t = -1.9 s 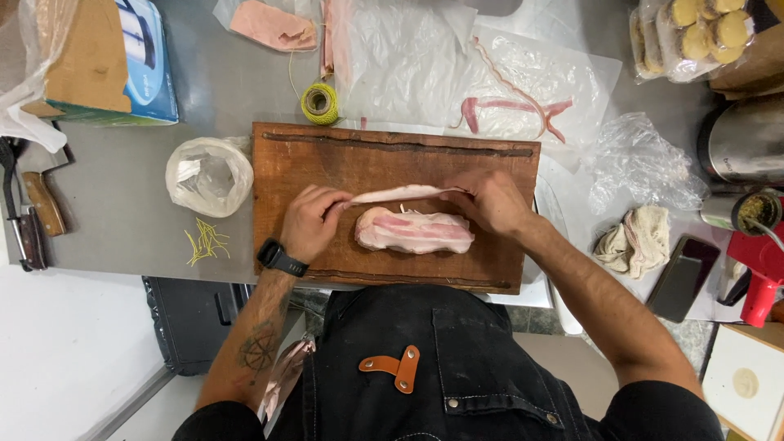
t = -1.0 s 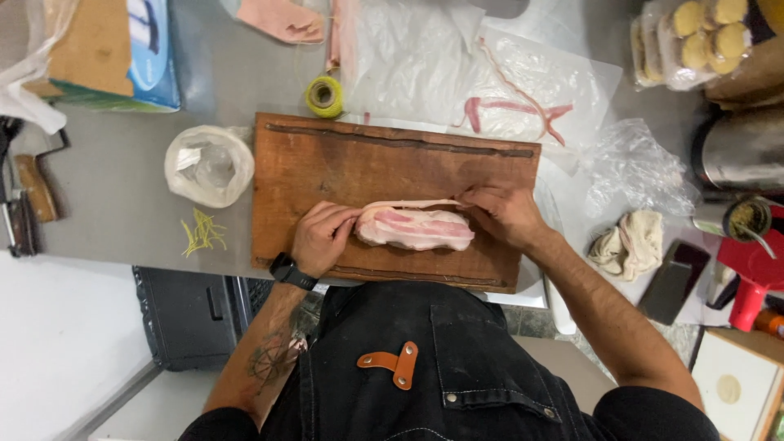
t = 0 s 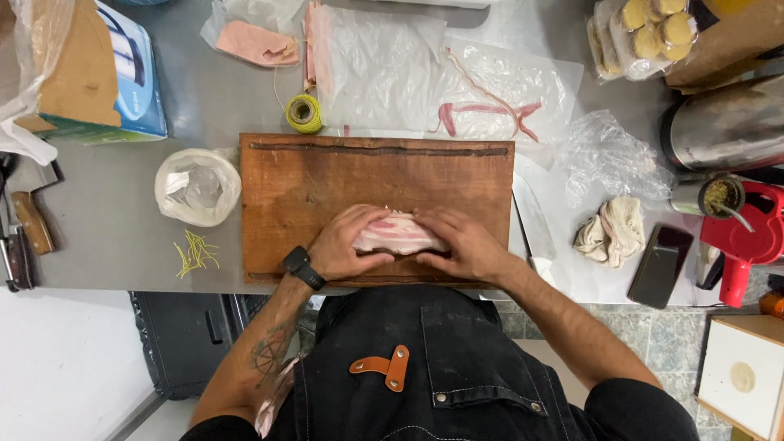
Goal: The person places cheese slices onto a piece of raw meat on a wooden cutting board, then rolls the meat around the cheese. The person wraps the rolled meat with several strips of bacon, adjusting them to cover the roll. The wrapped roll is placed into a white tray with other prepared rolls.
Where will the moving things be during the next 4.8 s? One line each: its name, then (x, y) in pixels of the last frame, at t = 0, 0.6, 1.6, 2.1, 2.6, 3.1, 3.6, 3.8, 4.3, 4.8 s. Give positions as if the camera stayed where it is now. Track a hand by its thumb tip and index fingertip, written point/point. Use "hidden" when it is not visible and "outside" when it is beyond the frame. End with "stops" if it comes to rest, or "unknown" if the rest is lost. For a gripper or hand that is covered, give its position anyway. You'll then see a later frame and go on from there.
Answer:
wide pink-streaked bacon strip: (398, 232) (396, 231) (397, 231) (374, 206) (392, 217) (394, 192) (396, 214) (395, 231) stops
left hand: (391, 259)/(391, 213) (339, 219)/(344, 208) (349, 236)/(345, 229) (350, 222)/(352, 228) (347, 226)/(349, 214) (345, 207)/(355, 199) (339, 220)/(348, 216) (343, 241)/(342, 224) (351, 248)/(348, 231) (347, 250)/(341, 236)
right hand: (419, 258)/(414, 220) (438, 238)/(445, 224) (427, 243)/(427, 233) (397, 215)/(400, 206) (425, 225)/(428, 216) (425, 199)/(427, 193) (437, 225)/(435, 218) (443, 237)/(441, 231) (443, 248)/(447, 239) (441, 252)/(445, 246)

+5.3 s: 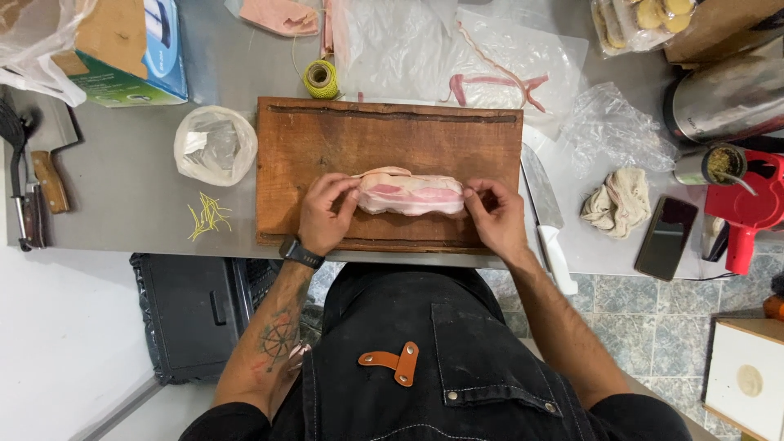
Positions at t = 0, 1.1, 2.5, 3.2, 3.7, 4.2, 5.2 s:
thin stringy bacon strip: (496, 67) (496, 67) (496, 67) (460, 78) (400, 194) (400, 196) (406, 198)
left hand: (355, 190)/(361, 183) (355, 184)/(366, 177) (405, 221)/(395, 174) (438, 99)/(431, 52) (360, 190)/(362, 196) (347, 192)/(348, 185) (350, 200)/(354, 190)
right hand: (467, 189)/(468, 183) (459, 179)/(448, 179) (496, 157)/(514, 124) (484, 78)/(472, 87) (439, 199)/(436, 195) (438, 200)/(444, 198) (454, 206)/(456, 197)

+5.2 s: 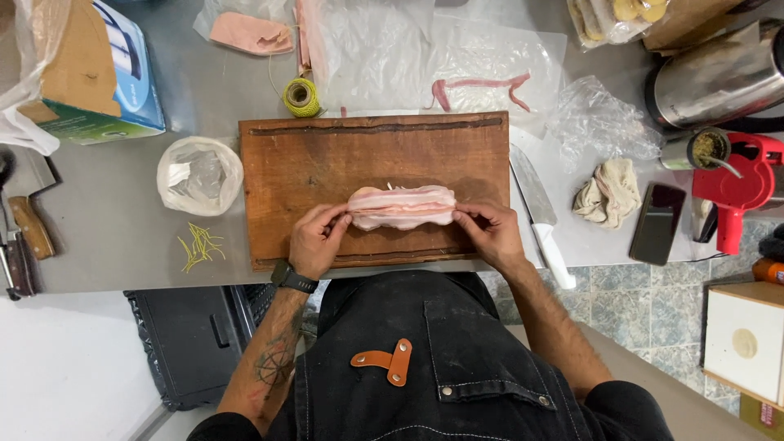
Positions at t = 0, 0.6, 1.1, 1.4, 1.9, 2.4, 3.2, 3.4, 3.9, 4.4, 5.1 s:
thin stringy bacon strip: (402, 209) (403, 207) (400, 185) stops
narrow dark pink bacon strip: (483, 82) (483, 82) (483, 82) (483, 82) (483, 82) (483, 82) (481, 82) (483, 86) (481, 86) (494, 28) (410, 185)
left hand: (346, 217)/(349, 206) (339, 206)/(337, 205) (338, 202)/(340, 196) (340, 215)/(346, 208) (388, 230)/(393, 176) (397, 234)/(387, 180) (450, 104)/(451, 97) (461, 94)/(464, 89) (444, 96)/(452, 77) (455, 59)/(481, 30) (389, 183)/(397, 193)
right hand: (451, 214)/(452, 205) (456, 213)/(460, 209) (459, 194)/(457, 190) (458, 211)/(451, 205) (422, 221)/(421, 179) (427, 228)/(432, 181) (512, 93)/(510, 90) (506, 92)/(505, 89) (524, 88)/(523, 85) (535, 15)/(528, 11) (432, 188)/(421, 179)

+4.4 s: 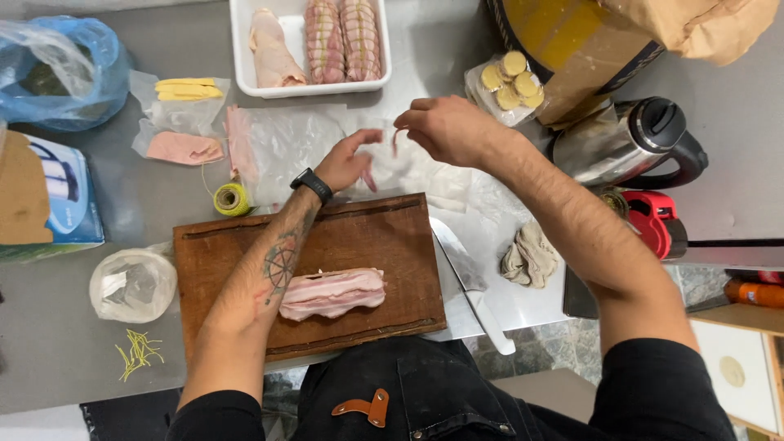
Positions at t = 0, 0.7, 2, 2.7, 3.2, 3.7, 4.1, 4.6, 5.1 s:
narrow dark pink bacon strip: (388, 136) (315, 292) (334, 362) (362, 325) (350, 316) (333, 317) (331, 320) hidden hidden
left hand: (364, 160)/(383, 134) (299, 288)/(310, 295) (332, 362)/(331, 358) (344, 334)/(340, 329) (320, 321)/(307, 327) (288, 322)/(270, 320) (285, 338)/(270, 328) (352, 197)/(353, 190) (353, 187)/(351, 185)
right hand: (407, 133)/(403, 129) (330, 296)/(318, 289) (347, 370)/(341, 370) (389, 322)/(383, 319) (383, 306)/(385, 309) (384, 307)/(392, 293) (368, 324)/(384, 289) (392, 196)/(382, 187) (380, 197)/(374, 164)

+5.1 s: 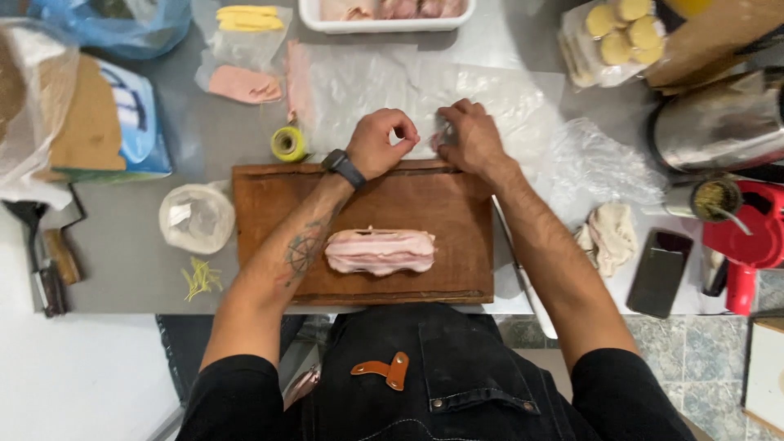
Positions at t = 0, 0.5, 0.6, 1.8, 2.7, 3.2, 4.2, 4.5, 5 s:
narrow dark pink bacon strip: hidden hidden hidden hidden hidden (384, 271) (372, 258) (383, 209) (386, 221)
small pink bacon scrap: (439, 138) hidden hidden (342, 231) (347, 233) (347, 233) hidden hidden hidden
left hand: (414, 139)/(413, 137) (349, 181)/(354, 165) (316, 207)/(317, 199) (326, 235)/(336, 232) (328, 272)/(322, 261) (355, 277)/(354, 277) (345, 264)/(354, 261) (357, 208)/(367, 207) (345, 233)/(362, 226)
right hand: (441, 152)/(440, 114) (428, 133)/(432, 134) (423, 147)/(423, 142) (353, 227)/(340, 226) (441, 230)/(442, 216) (416, 266)/(424, 271) (393, 266)/(396, 253) (407, 218)/(405, 211) (425, 231)/(411, 227)

